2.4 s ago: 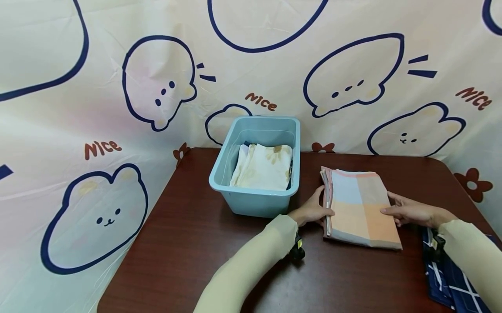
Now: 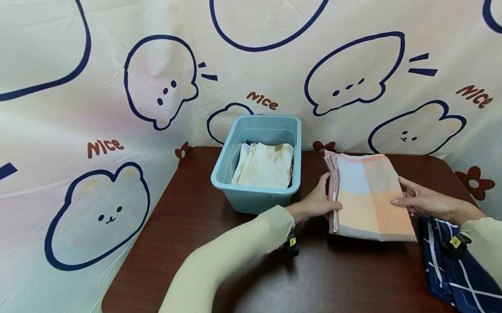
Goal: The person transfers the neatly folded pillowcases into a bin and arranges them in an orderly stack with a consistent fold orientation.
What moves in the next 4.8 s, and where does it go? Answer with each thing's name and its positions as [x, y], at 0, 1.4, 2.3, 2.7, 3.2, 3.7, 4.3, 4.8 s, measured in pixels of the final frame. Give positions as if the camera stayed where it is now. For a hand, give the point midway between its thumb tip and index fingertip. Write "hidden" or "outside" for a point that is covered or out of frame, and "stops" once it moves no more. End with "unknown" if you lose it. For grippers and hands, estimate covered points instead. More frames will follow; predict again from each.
folded pastel plaid pillowcase: [369, 196] [371, 183] [365, 176] [358, 173] [348, 170] [335, 167] [320, 163] [310, 160]
left hand: [331, 188] [333, 175] [326, 165] [322, 160] [311, 157] [298, 155] [283, 152] [275, 150]
right hand: [386, 186] [387, 172] [381, 164] [375, 163] [363, 159] [350, 157] [337, 155] [328, 152]

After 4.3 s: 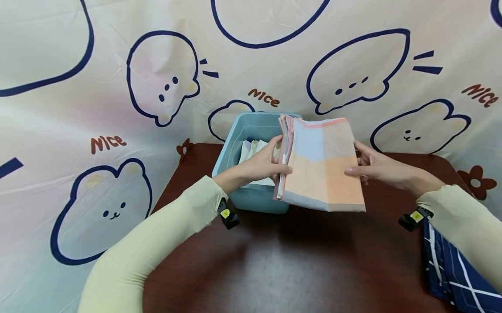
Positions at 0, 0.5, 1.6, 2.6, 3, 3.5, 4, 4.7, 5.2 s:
folded pastel plaid pillowcase: [320, 162] [310, 159] [297, 155] [284, 147] [278, 145] [272, 142] [266, 140] stops
left hand: [283, 150] [275, 148] [262, 144] [250, 135] [247, 134] [242, 131] [238, 127] [235, 127] [237, 130]
right hand: [338, 154] [328, 150] [314, 147] [302, 140] [297, 139] [291, 137] [286, 132] [281, 133] [280, 136]

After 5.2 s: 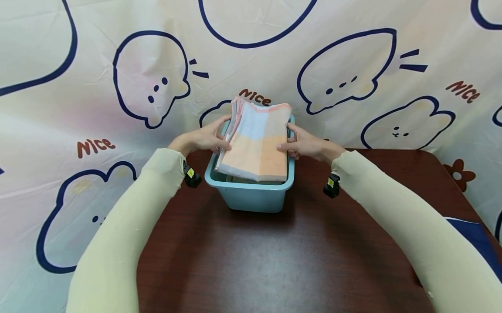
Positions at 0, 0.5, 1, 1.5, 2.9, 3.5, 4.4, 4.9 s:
folded pastel plaid pillowcase: [255, 140] [255, 144] [255, 148] [255, 150] [259, 165] [264, 165] stops
left hand: [228, 131] [228, 135] [228, 140] [229, 142] [231, 149] [233, 148] [231, 139] [234, 140]

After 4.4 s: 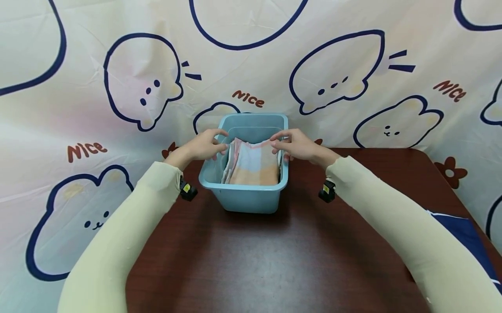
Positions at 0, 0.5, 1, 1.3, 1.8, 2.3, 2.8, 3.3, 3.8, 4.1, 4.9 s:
left hand: [224, 140] [227, 141] [232, 145] [238, 149] [245, 154] [253, 158] [265, 163] [273, 166] [283, 168] [287, 166] [307, 166]
right hand: [266, 142] [271, 142] [275, 146] [279, 148] [286, 151] [294, 154] [302, 156] [308, 159] [316, 161] [321, 161] [336, 163]

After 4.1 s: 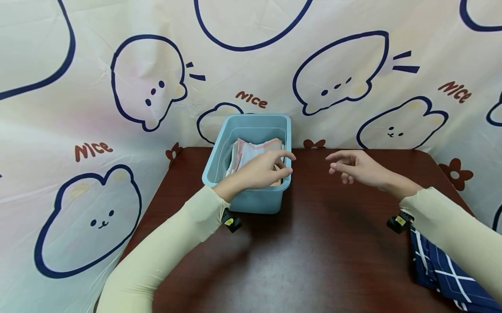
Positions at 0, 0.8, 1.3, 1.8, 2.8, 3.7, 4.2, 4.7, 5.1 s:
folded navy pillowcase with white lines: [446, 270] [446, 270] [446, 270] [446, 270] [446, 270] [446, 270] [449, 257] [446, 256] [433, 249]
left hand: [290, 166] [310, 167] [320, 177] [328, 188] [329, 208] [322, 217] [321, 220] stops
right hand: [324, 162] [339, 163] [354, 166] [370, 170] [394, 178] [416, 207] [416, 218] [409, 219] [398, 212]

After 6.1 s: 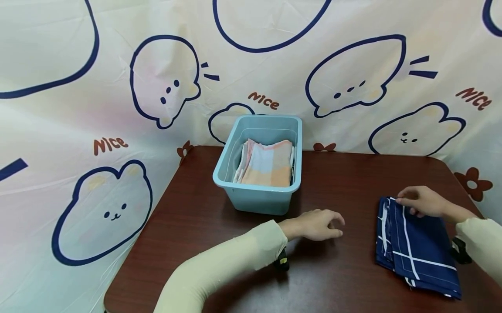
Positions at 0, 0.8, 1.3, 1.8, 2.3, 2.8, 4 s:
folded navy pillowcase with white lines: [417, 246] [417, 246] [417, 246] [413, 244] [407, 243] [402, 241] [382, 232]
left hand: [340, 230] [357, 228] [362, 228] [363, 231] [365, 230] [366, 227] [350, 219]

